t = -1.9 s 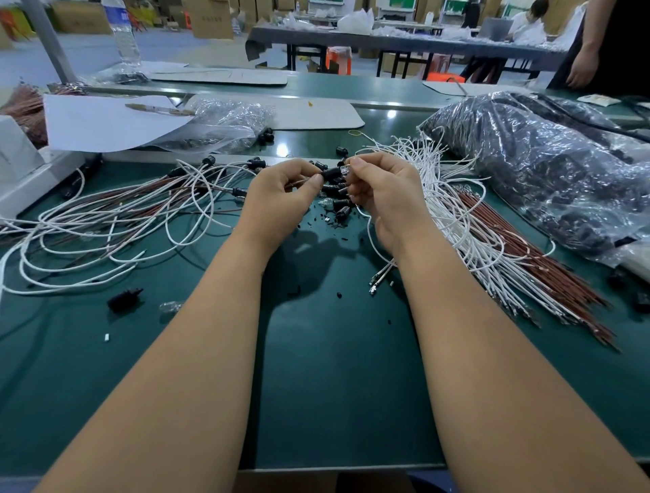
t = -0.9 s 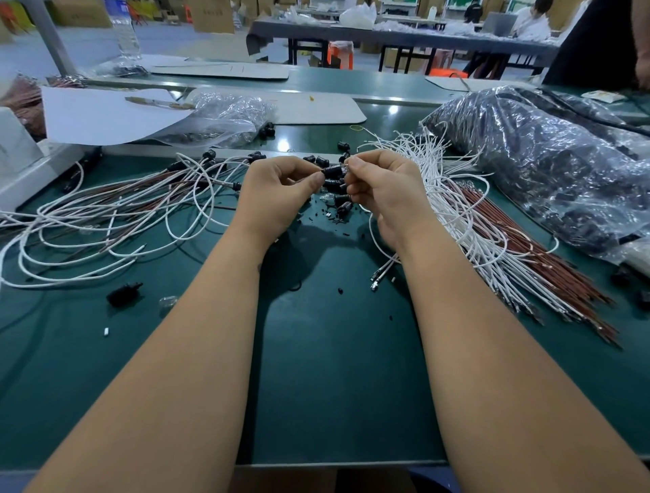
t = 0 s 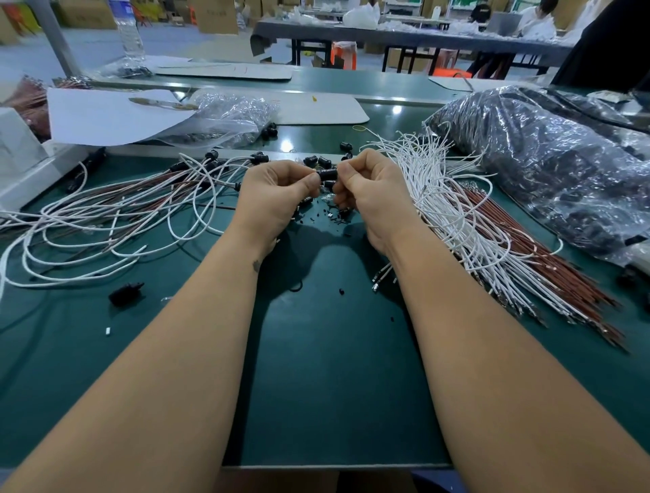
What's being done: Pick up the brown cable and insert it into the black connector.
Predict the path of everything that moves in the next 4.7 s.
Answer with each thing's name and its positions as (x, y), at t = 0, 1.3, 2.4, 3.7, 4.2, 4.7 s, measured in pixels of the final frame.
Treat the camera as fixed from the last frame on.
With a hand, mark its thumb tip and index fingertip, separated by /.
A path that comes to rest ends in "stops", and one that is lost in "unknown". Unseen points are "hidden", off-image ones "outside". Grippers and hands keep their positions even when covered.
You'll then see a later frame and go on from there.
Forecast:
black connector: (328, 175) (324, 142) (327, 173) (322, 176) (326, 171) (325, 161)
left hand: (318, 179)/(319, 180) (321, 160)/(323, 155) (322, 170)/(328, 179) (315, 175)/(319, 178) (312, 176)/(319, 177) (311, 169)/(319, 178)
right hand: (341, 167)/(343, 175) (322, 153)/(323, 141) (331, 173)/(327, 173) (326, 177)/(329, 176) (347, 160)/(345, 159) (343, 154)/(339, 146)

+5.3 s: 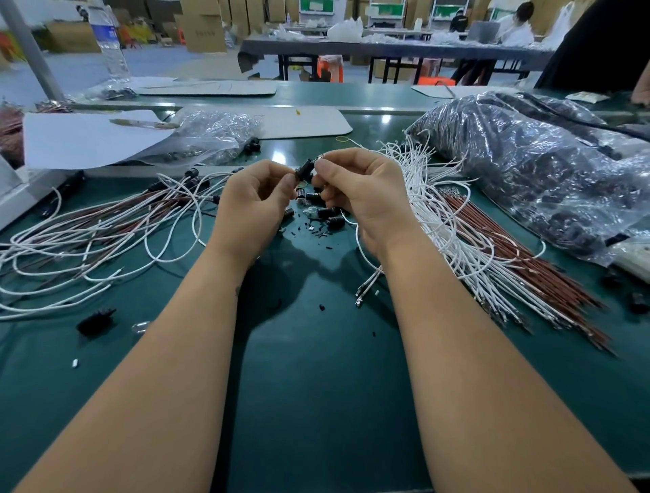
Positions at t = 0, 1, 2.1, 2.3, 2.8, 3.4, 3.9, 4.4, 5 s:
black connector: (305, 171) (310, 177) (299, 171) (300, 169) (305, 165) (305, 188) (308, 191) (312, 189) (316, 199)
left hand: (292, 177)/(298, 181) (303, 186)/(301, 185) (296, 181)/(298, 189) (301, 182)/(302, 189) (300, 181)/(308, 180) (295, 196)/(300, 198) (296, 196)/(306, 199) (302, 192)/(301, 200) (307, 204)/(303, 208)
right hand: (315, 167)/(317, 165) (322, 174)/(322, 169) (317, 173)/(302, 154) (310, 179)/(300, 154) (314, 168)/(326, 171) (332, 176)/(324, 171) (326, 182)/(323, 181) (323, 177)/(322, 183) (326, 186)/(324, 193)

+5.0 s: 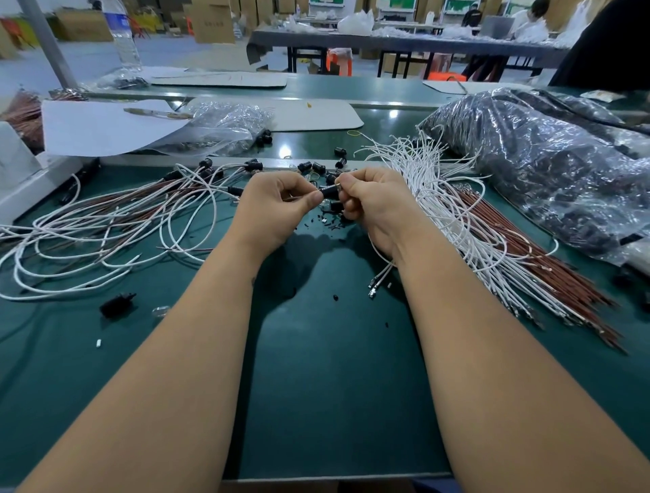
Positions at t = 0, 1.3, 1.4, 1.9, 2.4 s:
black connector: (330, 192) (322, 188) (322, 186) (319, 172) (418, 151)
left hand: (321, 196)/(317, 201) (317, 189)/(315, 194) (317, 188)/(316, 194) (315, 176)/(318, 185) (283, 176)/(292, 187)
right hand: (340, 179)/(338, 186) (330, 173)/(333, 186) (330, 172)/(333, 186) (330, 163)/(320, 165) (426, 158)/(425, 147)

